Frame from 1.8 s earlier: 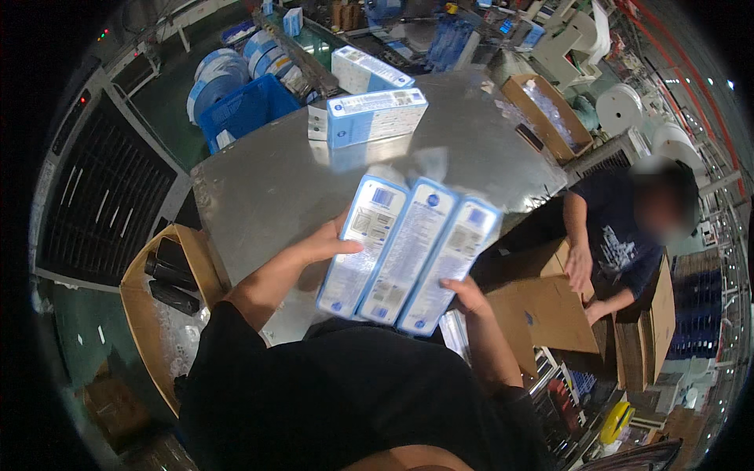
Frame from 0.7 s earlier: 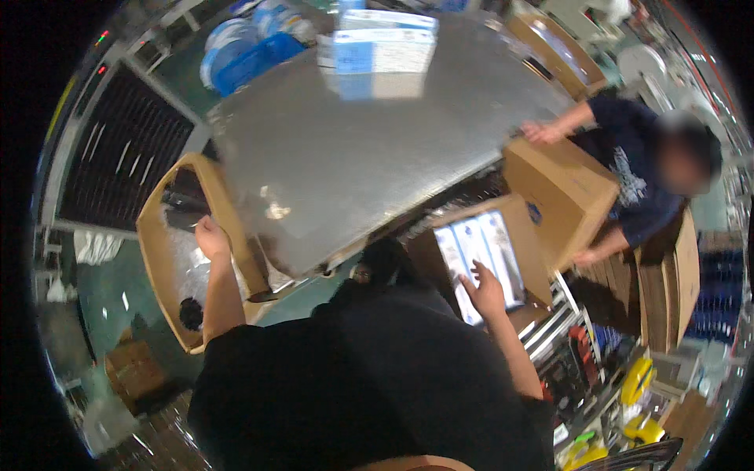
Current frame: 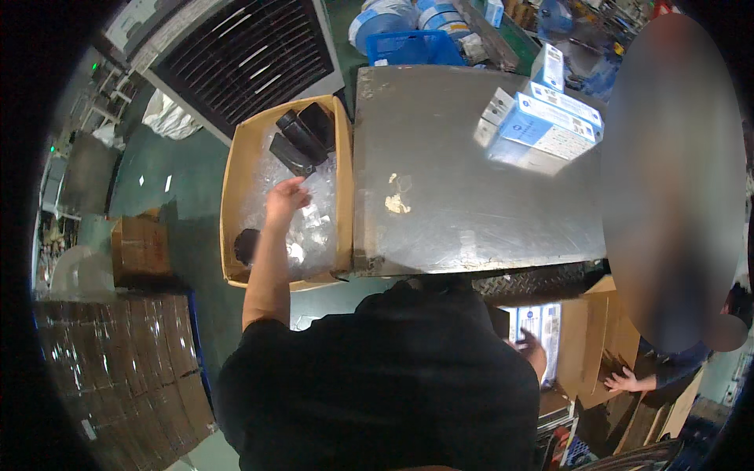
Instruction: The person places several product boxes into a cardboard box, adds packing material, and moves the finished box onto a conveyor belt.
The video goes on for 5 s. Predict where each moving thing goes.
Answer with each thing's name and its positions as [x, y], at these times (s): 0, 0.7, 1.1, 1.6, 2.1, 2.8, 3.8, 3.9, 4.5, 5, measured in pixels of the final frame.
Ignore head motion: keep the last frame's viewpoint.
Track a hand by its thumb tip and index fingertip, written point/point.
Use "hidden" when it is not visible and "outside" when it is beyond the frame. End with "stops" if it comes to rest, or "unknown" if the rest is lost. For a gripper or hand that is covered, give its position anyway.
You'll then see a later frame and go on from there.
three blue and white product boxes: [534, 336] [515, 339] [517, 345] [517, 345] hidden hidden hidden hidden hidden hidden
brown cardboard box: [540, 347] [540, 347] [533, 354] [526, 344] [537, 399] [549, 459] outside outside hidden hidden
small clear plastic bag: [305, 180] [514, 363] hidden hidden hidden hidden hidden hidden hidden hidden
brown cardboard box: hidden hidden outside outside outside outside outside outside [545, 390] [554, 398]
left hand: [309, 191]/[306, 181] [503, 315]/[509, 302] [491, 333]/[531, 307] [506, 320]/[529, 295] [482, 384]/[510, 355] [525, 445]/[555, 430] [509, 342]/[518, 337] [513, 358]/[529, 356] [559, 343]/[558, 332] [564, 304]/[560, 277]
right hand: [506, 343]/[521, 333] [528, 358]/[518, 367] [544, 395]/[544, 400] [517, 372]/[537, 375] [516, 398]/[533, 397] [528, 451]/[537, 457] outside outside [535, 455]/[545, 468] [534, 426]/[533, 433]

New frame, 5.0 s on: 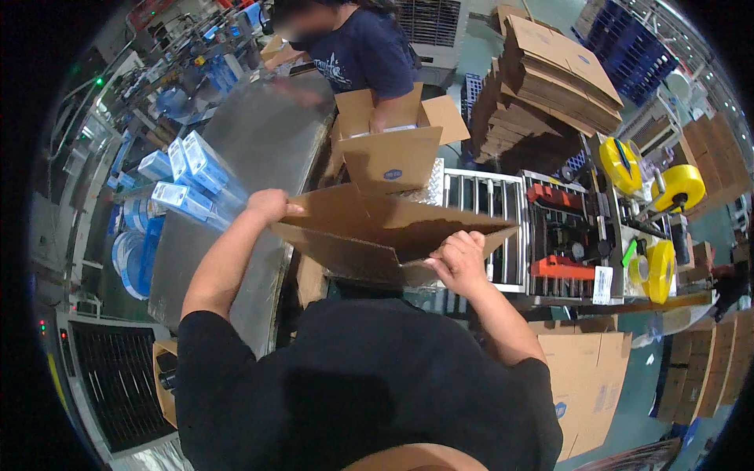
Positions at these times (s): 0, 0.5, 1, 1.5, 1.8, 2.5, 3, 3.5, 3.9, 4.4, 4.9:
brown cardboard box: [389, 235] [415, 251] [378, 241] [413, 231] [356, 224] [359, 227] [338, 230] [333, 221] [289, 208] stops
pair of blue and white product boxes: hidden hidden hidden hidden [179, 192] [179, 192] [179, 192] [186, 207] [218, 230] [239, 200] [236, 200]
blue and white product box: hidden hidden hidden hidden hidden hidden hidden [119, 180] [119, 180] [119, 180] [189, 173]
left hand: [309, 209]/[289, 209] [377, 288]/[386, 263] [333, 228]/[323, 212] [328, 213]/[343, 215] [315, 213]/[311, 212] [317, 222]/[312, 224] [238, 220]/[227, 214] [191, 203]/[173, 205] [222, 244]/[215, 232] [220, 152]/[213, 145] [228, 199]/[224, 191]
right hand: [431, 259]/[442, 260] [437, 242]/[436, 218] [448, 246]/[462, 241] [493, 243]/[494, 220] [410, 233]/[421, 212] [387, 287]/[388, 276] [354, 247]/[355, 244] [341, 256]/[345, 251] [252, 253]/[247, 229] [260, 239]/[257, 215] [258, 227]/[257, 205]

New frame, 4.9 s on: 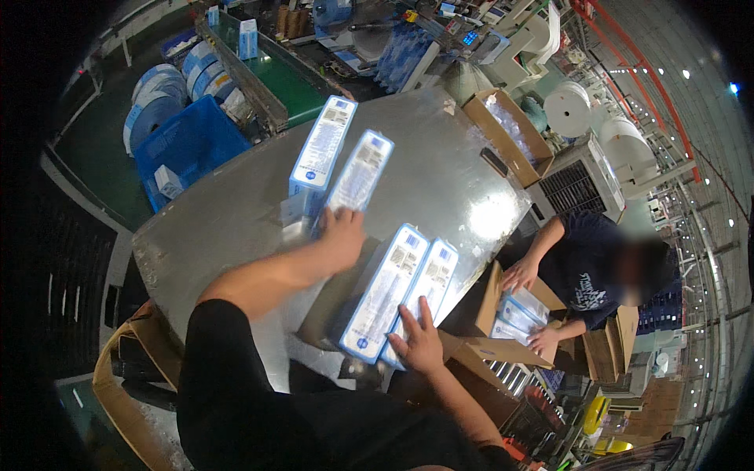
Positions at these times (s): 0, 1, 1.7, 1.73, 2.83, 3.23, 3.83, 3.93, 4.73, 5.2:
brown cardboard box: [477, 377] [477, 377] [477, 377] [477, 377] [462, 378] [465, 368] [471, 376] stops
pair of blue and white product boxes: [398, 298] [361, 348] [526, 401] [499, 407] [449, 383] [449, 383] [449, 383] [449, 383] hidden hidden
blue and white product box: [357, 183] [297, 356] [489, 431] [469, 429] [430, 390] hidden hidden hidden hidden hidden
blue and white product box: [320, 153] [320, 153] [320, 153] [320, 153] [353, 194] [390, 199] [421, 307] [414, 340] [542, 379] [466, 367]
pair of blue and white product boxes: hidden hidden hidden hidden [344, 127] [348, 130] [366, 293] [355, 335] [490, 402] [438, 390]
left hand: [357, 247]/[356, 228] [285, 346]/[288, 337] [413, 409]/[421, 393] [402, 397]/[406, 382] [310, 194]/[289, 187] [355, 131]/[319, 107] [350, 301]/[340, 247] [330, 328]/[317, 290] [448, 432]/[443, 410] [258, 383]/[244, 371]
right hand: [391, 337]/[403, 310] [384, 363]/[374, 335] [520, 425]/[526, 390] [505, 418]/[513, 385] [471, 365]/[478, 358] [492, 366]/[498, 359] [420, 328]/[431, 315] [412, 353]/[411, 341] [544, 416]/[549, 380] [446, 415]/[453, 385]

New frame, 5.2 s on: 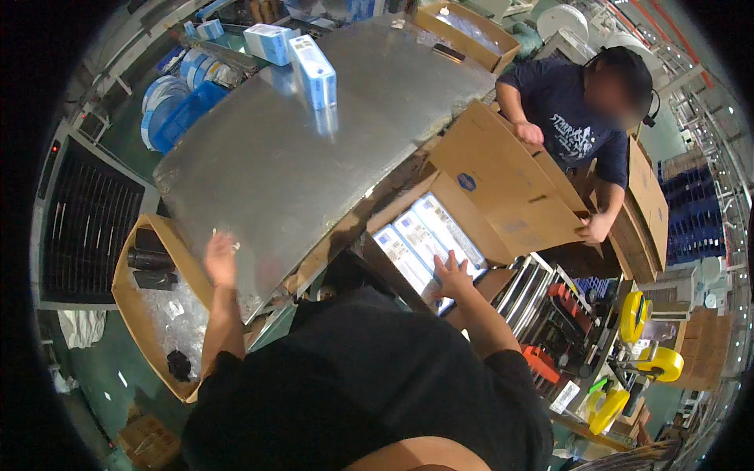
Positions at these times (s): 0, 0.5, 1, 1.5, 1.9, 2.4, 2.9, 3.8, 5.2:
brown cardboard box: [436, 253] [440, 259] [429, 258] [434, 253] [434, 253] [437, 259] [431, 261] [566, 311] [606, 360]
small clear plastic bag: hidden hidden [164, 299] [392, 250] [439, 275] hidden hidden hidden hidden
left hand: [231, 240]/[223, 234] [222, 309]/[221, 310] [170, 300]/[160, 297] [348, 243]/[344, 227] [351, 255]/[349, 244] [377, 280]/[419, 255] [386, 257]/[386, 231] [524, 319]/[535, 281] [474, 270]/[477, 252]
right hand: [433, 293]/[438, 257] [421, 291]/[423, 287] [407, 284]/[414, 271] [406, 242]/[410, 243] [441, 256]/[449, 256] [454, 286]/[459, 283] [431, 296]/[448, 280] [546, 317]/[561, 313] outside

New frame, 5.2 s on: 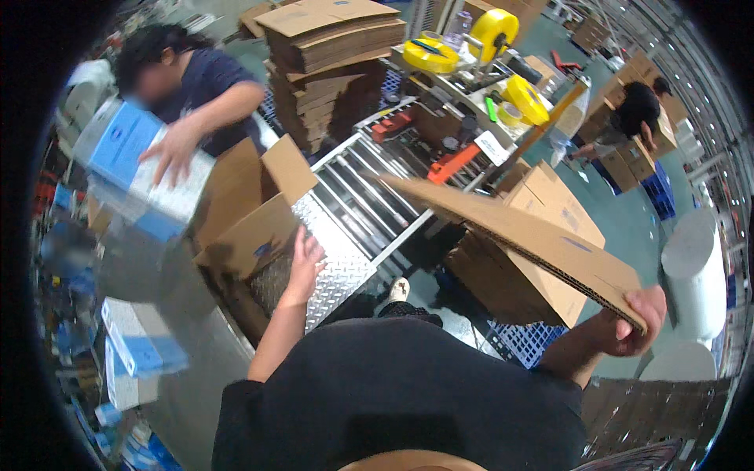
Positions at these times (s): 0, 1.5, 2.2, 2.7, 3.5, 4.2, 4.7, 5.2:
brown cardboard box: [524, 235] [350, 248] [292, 282] [289, 273] [305, 258] [298, 255] stops
left hand: [316, 245]/[303, 233] [338, 280]/[324, 253] [246, 277]/[223, 285] [231, 288]/[230, 284] [258, 314]/[253, 317] [261, 318]/[258, 322] stops
right hand: [614, 320]/[631, 292] [379, 205]/[368, 188] [370, 244]/[374, 233] [385, 243]/[379, 245] [362, 238]/[352, 209] [347, 293]/[341, 284] [334, 280]/[332, 274] [325, 299]/[325, 290]

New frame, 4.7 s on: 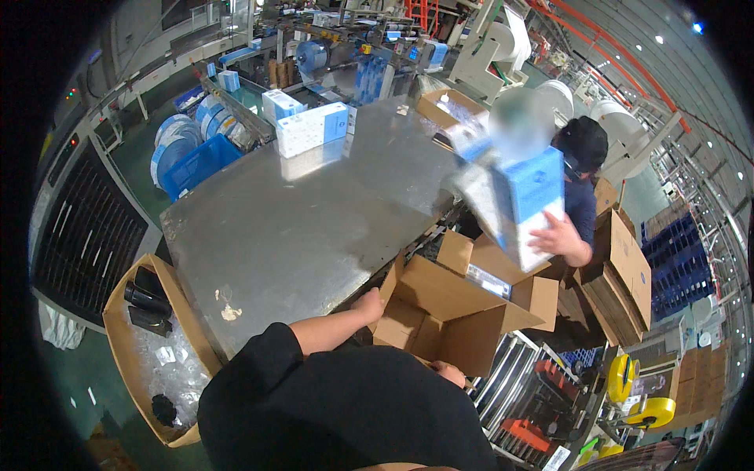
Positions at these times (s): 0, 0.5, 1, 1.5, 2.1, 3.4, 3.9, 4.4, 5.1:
brown cardboard box: [436, 318] [433, 322] [426, 335] [428, 348] [428, 348] [428, 348] [428, 348] [428, 348] [422, 323]
pair of blue and white product boxes: [300, 121] [300, 121] [300, 121] [320, 130] [351, 166] [390, 189] [425, 324] [403, 337] [412, 332]
blue and white product box: [229, 81] [229, 81] [229, 81] [229, 81] [295, 102] [293, 168] [404, 322] [391, 336] hidden
blue and white product box: hidden hidden hidden hidden hidden [267, 90] [267, 90] [267, 90] [304, 116]
left hand: [382, 300]/[375, 297] [378, 300]/[370, 294] [314, 174]/[299, 162] [337, 161]/[321, 140] [338, 130]/[329, 129] [308, 256]/[322, 245] [336, 295]/[338, 276] [300, 342]/[294, 331] [329, 140]/[324, 130]
right hand: [430, 370]/[433, 366] [417, 367]/[421, 364] [395, 335]/[395, 335] [406, 323]/[412, 318] [362, 218]/[373, 204] [402, 270]/[407, 248] [429, 351]/[440, 323] [399, 366]/[412, 340] [420, 320]/[432, 309]

